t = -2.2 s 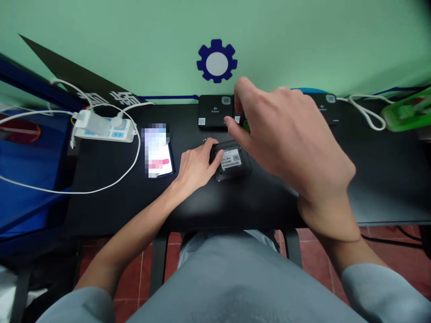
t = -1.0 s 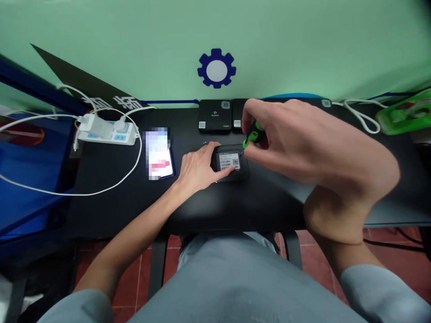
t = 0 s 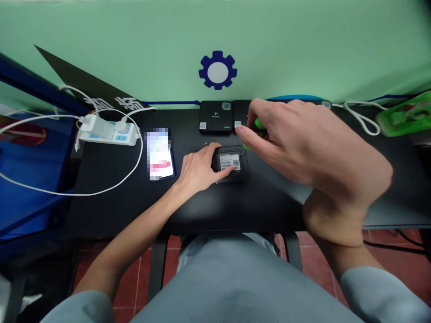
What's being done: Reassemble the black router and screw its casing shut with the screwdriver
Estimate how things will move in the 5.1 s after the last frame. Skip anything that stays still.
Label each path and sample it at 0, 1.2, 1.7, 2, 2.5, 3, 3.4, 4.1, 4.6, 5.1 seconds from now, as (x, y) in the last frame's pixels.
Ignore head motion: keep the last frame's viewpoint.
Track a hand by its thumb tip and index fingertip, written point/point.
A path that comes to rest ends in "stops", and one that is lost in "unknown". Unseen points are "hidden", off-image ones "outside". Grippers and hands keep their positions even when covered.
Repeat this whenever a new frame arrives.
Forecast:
left hand: (232, 167)/(221, 147) (204, 145)/(204, 136) (208, 144)/(209, 140) (221, 153)/(217, 147) (221, 154)/(218, 148) (222, 154)/(218, 147) (222, 153)/(218, 147) (208, 144)/(207, 142) (210, 141)/(211, 142) (217, 144)/(216, 142)
right hand: (245, 132)/(259, 136) (247, 140)/(256, 140) (249, 140)/(261, 136) (246, 138)/(264, 135) (245, 133)/(269, 138) (244, 134)/(270, 138) (248, 131)/(277, 138) (246, 139)/(275, 142) (248, 142)/(283, 147) (260, 127)/(268, 134)

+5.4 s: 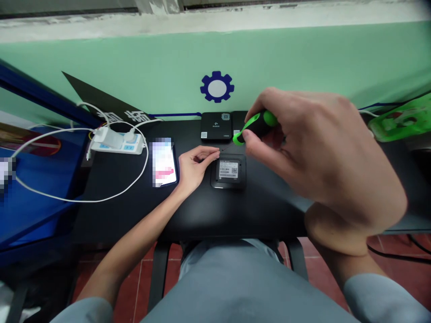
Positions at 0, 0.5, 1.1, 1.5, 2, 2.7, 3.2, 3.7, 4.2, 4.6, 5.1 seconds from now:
green and black screwdriver: (253, 127) (249, 131) (252, 128) (248, 133) (250, 130) (243, 129) (239, 127) (232, 136) (232, 137) (233, 141) (233, 141)
right hand: (254, 129)/(250, 131) (245, 134)/(249, 135) (248, 131)/(255, 134) (245, 137)/(250, 138) (246, 134)/(255, 136) (240, 136)/(237, 128) (240, 134)/(233, 129) (233, 143)/(228, 137) (230, 146)/(233, 139) (230, 147)/(235, 142) (231, 148)/(236, 144)

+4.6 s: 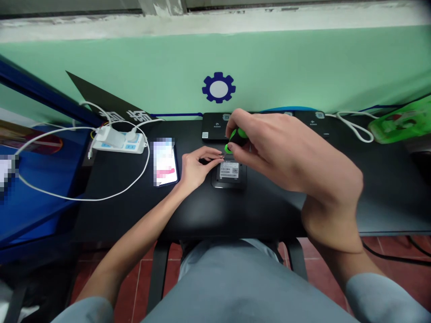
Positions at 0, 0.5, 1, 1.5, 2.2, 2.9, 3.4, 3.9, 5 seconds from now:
green and black screwdriver: (234, 141) (234, 141) (233, 141) (229, 135) (227, 136) (219, 141) (218, 141) hidden (224, 142)
right hand: (232, 147)/(236, 143) (232, 148)/(237, 144) (230, 148)/(236, 144) (228, 141)/(228, 129) (226, 144)/(228, 138) (229, 151)/(213, 138) (221, 150)/(215, 137) unknown

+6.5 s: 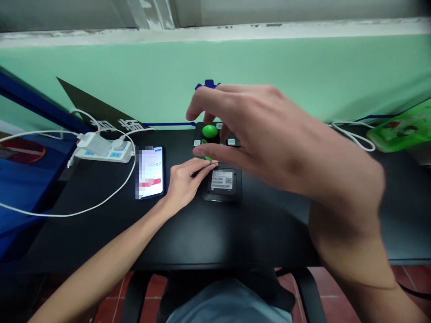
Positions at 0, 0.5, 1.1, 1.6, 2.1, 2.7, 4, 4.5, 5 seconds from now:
green and black screwdriver: (210, 141) (206, 141) (206, 142) (206, 137) (207, 140) (203, 139) (203, 138) (203, 141) (202, 142)
left hand: (213, 167)/(217, 165) (213, 167)/(217, 164) (221, 177)/(216, 159) stops
right hand: (204, 150)/(196, 140) (207, 147)/(203, 145) (203, 144)/(199, 150) (212, 143)/(181, 141) (202, 144)/(206, 144) (213, 142)/(194, 137) (198, 143)/(200, 146) (209, 145)/(183, 143) (210, 145)/(193, 150)

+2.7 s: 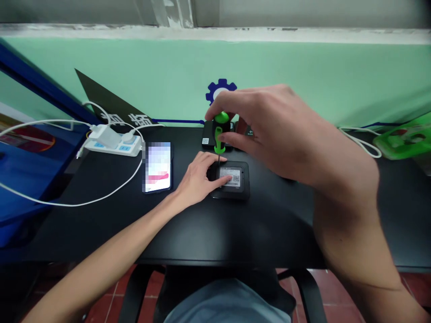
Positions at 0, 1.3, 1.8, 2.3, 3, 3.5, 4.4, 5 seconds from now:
green and black screwdriver: (221, 132) (221, 131) (223, 133) (220, 134) (221, 134) (218, 136) (222, 138) (218, 141)
right hand: (231, 136)/(212, 129) (217, 135)/(217, 139) (229, 137)/(204, 134) (229, 138)/(211, 141) (219, 137)/(212, 141) (221, 139)/(211, 144) (216, 155)/(208, 141) (235, 144)/(217, 147)

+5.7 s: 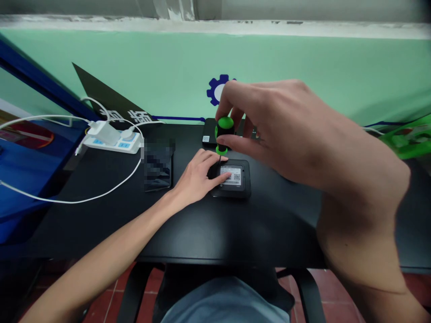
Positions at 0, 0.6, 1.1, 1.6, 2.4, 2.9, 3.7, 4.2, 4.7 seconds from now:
right hand: (227, 141)/(224, 134) (229, 144)/(224, 137) (233, 140)/(226, 137) (230, 141)/(229, 134) (229, 139)/(224, 131) (230, 138)/(224, 129) (227, 136)/(222, 119) (229, 143)/(226, 136) (229, 141)/(226, 131)

